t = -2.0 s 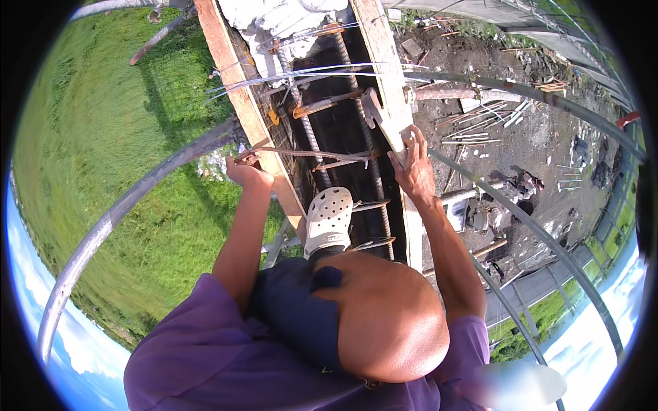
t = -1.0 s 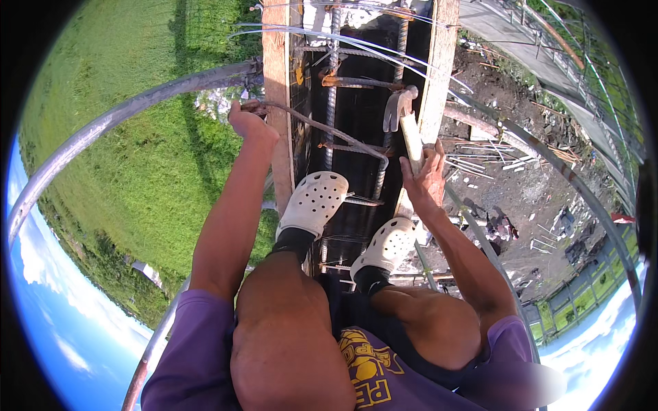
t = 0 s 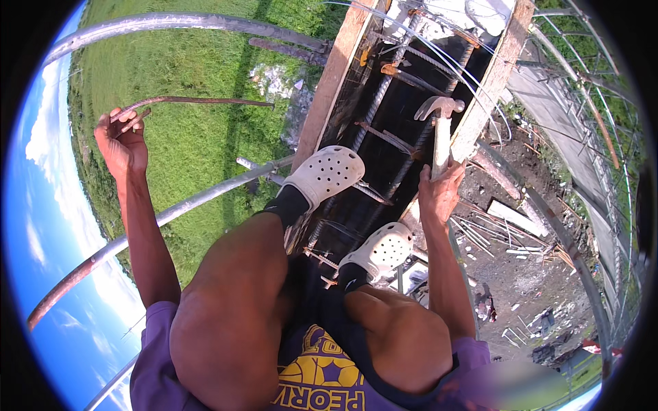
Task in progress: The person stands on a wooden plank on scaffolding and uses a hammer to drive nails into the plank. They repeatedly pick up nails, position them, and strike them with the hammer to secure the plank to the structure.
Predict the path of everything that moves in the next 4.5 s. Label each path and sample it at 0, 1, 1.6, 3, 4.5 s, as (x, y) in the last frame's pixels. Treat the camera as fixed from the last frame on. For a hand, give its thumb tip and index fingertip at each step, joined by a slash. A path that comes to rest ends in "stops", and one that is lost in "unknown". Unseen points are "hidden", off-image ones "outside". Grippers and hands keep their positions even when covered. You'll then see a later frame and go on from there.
claw hammer with wooden handle: (442, 149) (470, 176) (472, 171) (482, 179) (300, 141)
bent metal rod with looped handle: (185, 100) (232, 173) (274, 179) hidden hidden
left hand: (105, 119)/(117, 110) (213, 203)/(222, 197) (252, 202)/(260, 191) (296, 194)/(305, 195) (303, 201)/(311, 206)
right hand: (428, 167)/(453, 161) (450, 168)/(482, 166) (451, 167)/(486, 165) (457, 160)/(490, 155) (292, 148)/(306, 136)

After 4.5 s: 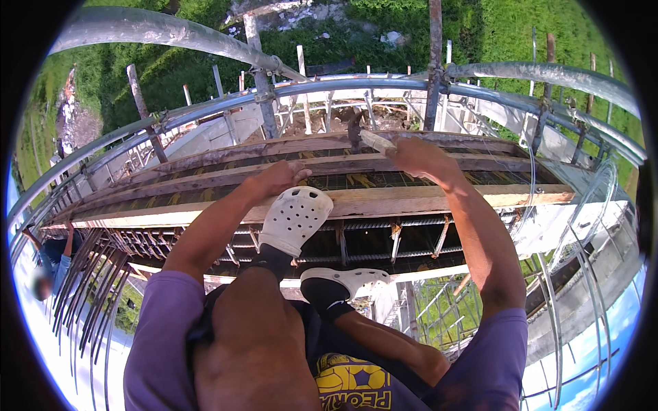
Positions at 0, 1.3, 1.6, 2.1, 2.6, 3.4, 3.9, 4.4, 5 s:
claw hammer with wooden handle: (396, 150) (421, 143) (428, 101) (421, 103) (420, 112) (503, 273) (449, 292) (451, 296) (439, 297)
bent metal rod with looped handle: hidden hidden hidden hidden hidden (337, 141) (397, 126) (315, 132) (312, 137)
left hand: (312, 173)/(302, 174) (313, 166)/(303, 165) (313, 163)/(300, 164) (313, 168)/(301, 170) (315, 168)/(300, 171) (335, 133)/(311, 129) (402, 130)/(392, 105) (322, 137)/(305, 120) (321, 135)/(306, 149)
right hand: (388, 149)/(401, 150) (403, 141)/(417, 150) (404, 94)/(420, 98) (397, 101)/(414, 107) (401, 119)/(416, 117) (498, 265)/(509, 257) (447, 287)/(446, 282) (450, 290)/(450, 285) (439, 291)/(435, 285)

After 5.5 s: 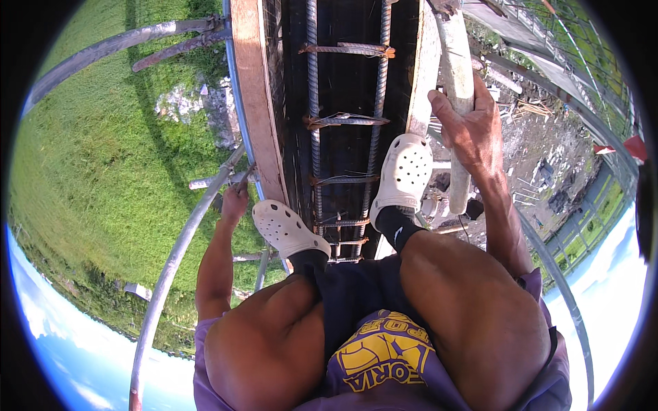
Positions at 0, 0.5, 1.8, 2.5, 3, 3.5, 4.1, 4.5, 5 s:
claw hammer with wooden handle: (460, 84) (439, 83) (156, 187) (126, 200) (159, 174) (174, 145) (517, 70) (480, 121) (474, 114)
bent metal rod with looped handle: (243, 180) (226, 173) (230, 133) (229, 130) (240, 124) (242, 121) (215, 138) (208, 133) (211, 141)
left hand: (246, 181)/(243, 192) (243, 180)/(232, 193) (194, 118)/(211, 128) (195, 114)/(206, 123) (197, 110)/(208, 114) (199, 104)/(207, 109) (170, 163)/(195, 143) (153, 145)/(174, 133) (191, 144)/(183, 147)
right hand: (431, 95)/(443, 87) (409, 102)/(426, 85) (169, 220)/(163, 164) (138, 216)/(115, 184) (167, 176)/(146, 164) (186, 143)/(164, 133) (451, 97)/(488, 43) (454, 137)/(473, 113) (447, 131)/(461, 113)

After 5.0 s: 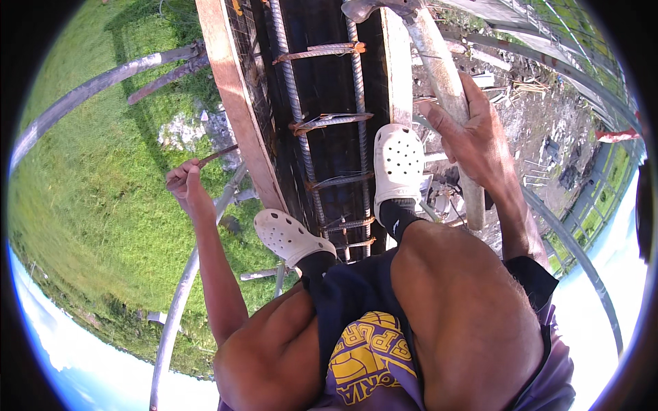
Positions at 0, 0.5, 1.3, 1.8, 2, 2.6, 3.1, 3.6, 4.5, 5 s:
claw hammer with wooden handle: (449, 87) (448, 98) (433, 96) (444, 100) (437, 98) (414, 95) (436, 101) (418, 104) (408, 94) (431, 96)
bent metal rod with looped handle: (206, 160) (206, 166) (195, 157) (201, 159) (207, 163) (209, 167) (217, 175) (193, 144) (218, 194) (225, 197)
left hand: (187, 165)/(180, 169) (189, 154)/(193, 172) (184, 168)/(177, 167) (192, 176)/(186, 174) (207, 183)/(201, 180) (208, 185)/(199, 185) (218, 185)/(210, 189) (193, 133)/(184, 139) (196, 190)/(203, 193) (200, 202)/(210, 200)
right hand: (423, 109)/(438, 91) (424, 114)/(436, 92) (408, 111)/(424, 84) (417, 117)/(433, 88) (410, 120)/(426, 89) (392, 129)/(408, 92) (409, 126)/(423, 101) (390, 126)/(403, 92) (381, 121)/(394, 82) (400, 114)/(410, 84)

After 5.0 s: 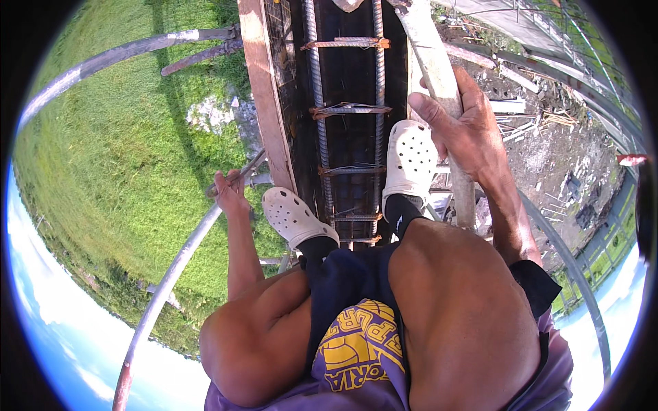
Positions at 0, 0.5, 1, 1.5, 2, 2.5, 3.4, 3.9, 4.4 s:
claw hammer with wooden handle: (442, 87) (423, 77) (428, 75) (423, 71) (419, 74) (426, 73) (415, 65) (286, 58) (267, 53)
bent metal rod with looped handle: (241, 173) (219, 110) (244, 163) (243, 161) (233, 159) (240, 162) (206, 157) (260, 229) (261, 220)
left hand: (216, 173)/(225, 173) (211, 116)/(203, 113) (227, 177)/(228, 175) (225, 173)/(221, 171) (215, 178)/(216, 175) (231, 170)/(244, 166) (228, 190)/(228, 186) (289, 238)/(289, 244) (291, 234)/(297, 244)
right hand: (409, 99)/(425, 76) (396, 103)/(412, 76) (398, 97)/(418, 69) (396, 97)/(415, 71) (392, 100)/(411, 86) (398, 102)/(415, 90) (392, 91)/(410, 82) (284, 85)/(289, 57) (274, 63)/(256, 49)

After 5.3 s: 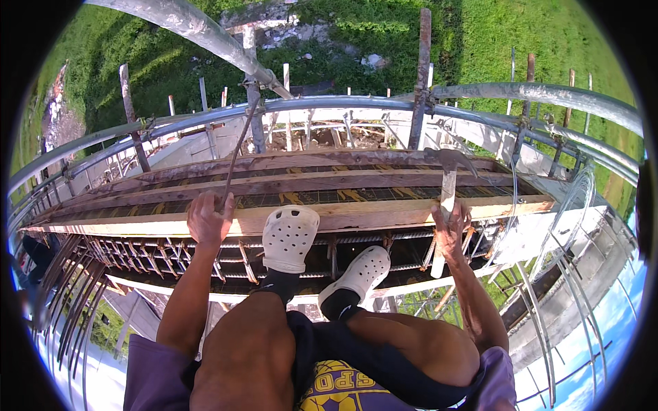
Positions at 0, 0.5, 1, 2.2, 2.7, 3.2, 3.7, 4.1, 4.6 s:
claw hammer with wooden handle: (447, 203) (443, 203) (441, 202) (456, 162) (427, 167) (402, 170) (404, 174) (400, 174) (409, 131)
bent metal rod with looped handle: (236, 152) (232, 145) (289, 126) (312, 164) stops
left hand: (228, 198)/(216, 202) (226, 193)/(211, 190) (273, 139)/(271, 134) (304, 157)/(297, 167) (300, 156)/(293, 169) (303, 159)/(295, 166) stops
right hand: (433, 209)/(445, 200) (431, 207)/(441, 201) (429, 210)/(441, 203) (446, 171)/(453, 169) (416, 172)/(423, 165) (389, 171)/(401, 169) (386, 174)/(398, 175) (385, 175)/(397, 175) (389, 120)/(399, 127)

